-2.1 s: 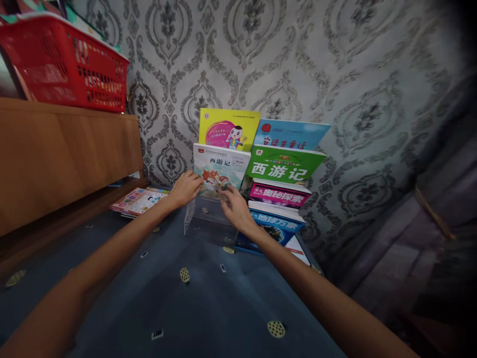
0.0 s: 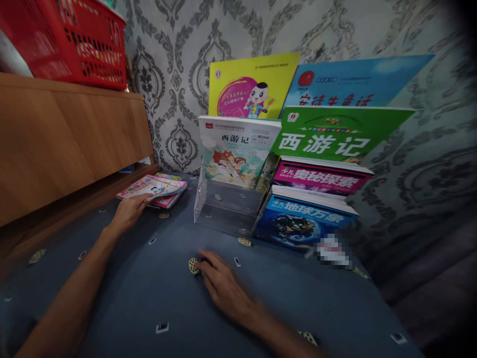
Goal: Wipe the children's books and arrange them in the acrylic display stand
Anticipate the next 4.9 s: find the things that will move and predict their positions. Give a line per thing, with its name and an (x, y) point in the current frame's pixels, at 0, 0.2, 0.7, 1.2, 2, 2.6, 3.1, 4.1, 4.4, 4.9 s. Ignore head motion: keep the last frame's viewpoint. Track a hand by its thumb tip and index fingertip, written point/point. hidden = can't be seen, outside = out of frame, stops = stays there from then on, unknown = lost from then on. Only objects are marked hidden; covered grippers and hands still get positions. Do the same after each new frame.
orange-bordered picture puzzle book: (152, 189) (151, 190) (147, 205) (148, 229) (229, 313) (231, 314) (222, 317) (227, 316) (225, 324) (226, 315)
left hand: (148, 200)/(153, 195) (147, 197)/(151, 195) (147, 226)/(155, 214) (143, 260)/(156, 244) outside outside (162, 324)/(201, 329) (207, 349)/outside outside (200, 295)/(209, 301)
right hand: (206, 273)/(191, 268) (206, 274)/(192, 268) (206, 273)/(193, 267) (208, 270)/(194, 263) (221, 302)/(207, 287) (203, 265)/(202, 244) (234, 278)/(231, 254) (240, 271)/(233, 252) (239, 276)/(233, 257) outside

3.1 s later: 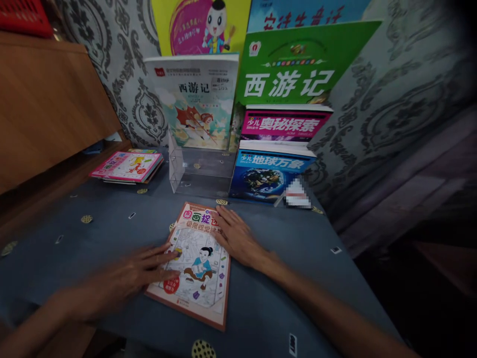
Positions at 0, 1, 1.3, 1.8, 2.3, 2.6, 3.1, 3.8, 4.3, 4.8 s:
orange-bordered picture puzzle book: (195, 261) (197, 254) (196, 257) (199, 253) (200, 261) (183, 255) stops
left hand: (146, 277)/(179, 273) (188, 286)/(226, 287) (182, 296)/(212, 309) (178, 249)/(187, 253) (196, 268)/(199, 251) (198, 246)/(191, 245) (225, 248)/(216, 238) (225, 240)/(216, 242) (223, 244)/(214, 241) (197, 235)/(205, 225)
right hand: (212, 231)/(210, 213) (217, 226)/(211, 212) (215, 229)/(211, 216) outside/(149, 323) (233, 226)/(226, 218) (236, 227)/(225, 221) (239, 225)/(227, 219) (242, 222)/(230, 216) (234, 239)/(226, 239) (218, 223)/(211, 221)

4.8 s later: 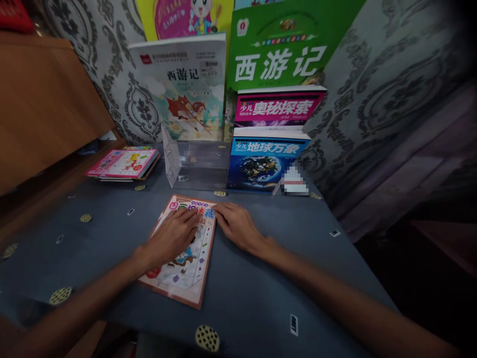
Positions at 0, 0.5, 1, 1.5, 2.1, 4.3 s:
orange-bordered picture puzzle book: (184, 246) (178, 228) (178, 226) (179, 227) (178, 227) (171, 219)
left hand: (196, 227)/(204, 217) (188, 209)/(195, 203) (191, 281)/(202, 247) (182, 263)/(197, 251) (181, 263)/(196, 251) (153, 193)/(155, 189)
right hand: (216, 213)/(209, 212) (206, 207)/(202, 206) (205, 209)/(202, 207) (203, 232)/(193, 226) (193, 275)/(187, 272) (191, 246)/(196, 210)

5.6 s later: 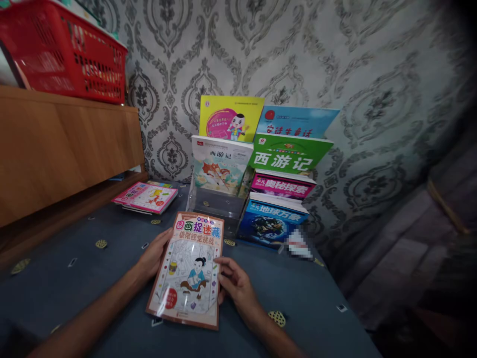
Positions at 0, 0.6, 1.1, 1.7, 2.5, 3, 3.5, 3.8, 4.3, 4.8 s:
orange-bordered picture puzzle book: (190, 266) (197, 231) (207, 201) (218, 158) (222, 140) (222, 143) (221, 154) (223, 157) (221, 163) (220, 163)
left hand: (178, 230)/(181, 230) (183, 201)/(191, 201) (193, 175)/(197, 175) (196, 139)/(196, 147) (196, 125)/(197, 133) (196, 131)/(195, 139) (196, 141)/(198, 146) (198, 143)/(200, 148) (194, 154)/(195, 159) (197, 152)/(201, 155)
right hand: (217, 272)/(214, 263) (221, 234)/(220, 228) (230, 205)/(231, 199) (238, 174)/(235, 162) (240, 164)/(239, 151) (238, 170)/(233, 157) (236, 178)/(229, 165) (236, 184)/(230, 170) (234, 189)/(228, 175) (232, 190)/(227, 176)

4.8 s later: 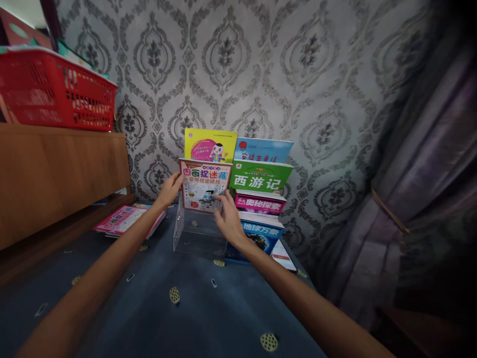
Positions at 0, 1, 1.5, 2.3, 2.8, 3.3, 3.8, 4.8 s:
orange-bordered picture puzzle book: (204, 186) (205, 185) (205, 187) (204, 185) (206, 187) (195, 154) (162, 98) (202, 144)
white Journey to the West book: hidden hidden hidden hidden hidden (208, 199) (208, 189) (207, 191)
left hand: (183, 177)/(186, 179) (184, 172)/(181, 157) (185, 170)/(182, 157) (184, 171)/(181, 159) (192, 175)/(188, 168) (175, 140)/(170, 137) (135, 98)/(123, 102) (185, 136)/(182, 134)
right hand: (217, 211)/(211, 198) (213, 211)/(208, 198) (214, 218)/(207, 205) (217, 208)/(212, 196) (223, 202)/(217, 190) (222, 200)/(217, 187) (220, 201)/(216, 188) (228, 201)/(221, 191)

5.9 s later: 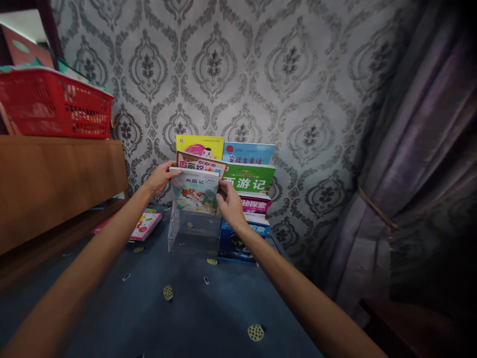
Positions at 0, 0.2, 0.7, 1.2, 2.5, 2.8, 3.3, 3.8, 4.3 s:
left hand: (183, 170)/(182, 167) (183, 171)/(182, 167) (184, 172)/(181, 172) (183, 175)/(183, 182) (184, 178)/(181, 170) (181, 177)/(182, 170) (177, 174)/(179, 165) (180, 174)/(181, 167) (180, 174)/(177, 161)
right hand: (218, 196)/(215, 183) (218, 193)/(215, 180) (218, 181)/(215, 167) (214, 184)/(213, 166) (215, 179)/(205, 169) (217, 179)/(206, 169) (217, 184)/(210, 171) (216, 181)/(210, 168) (220, 183)/(216, 169)

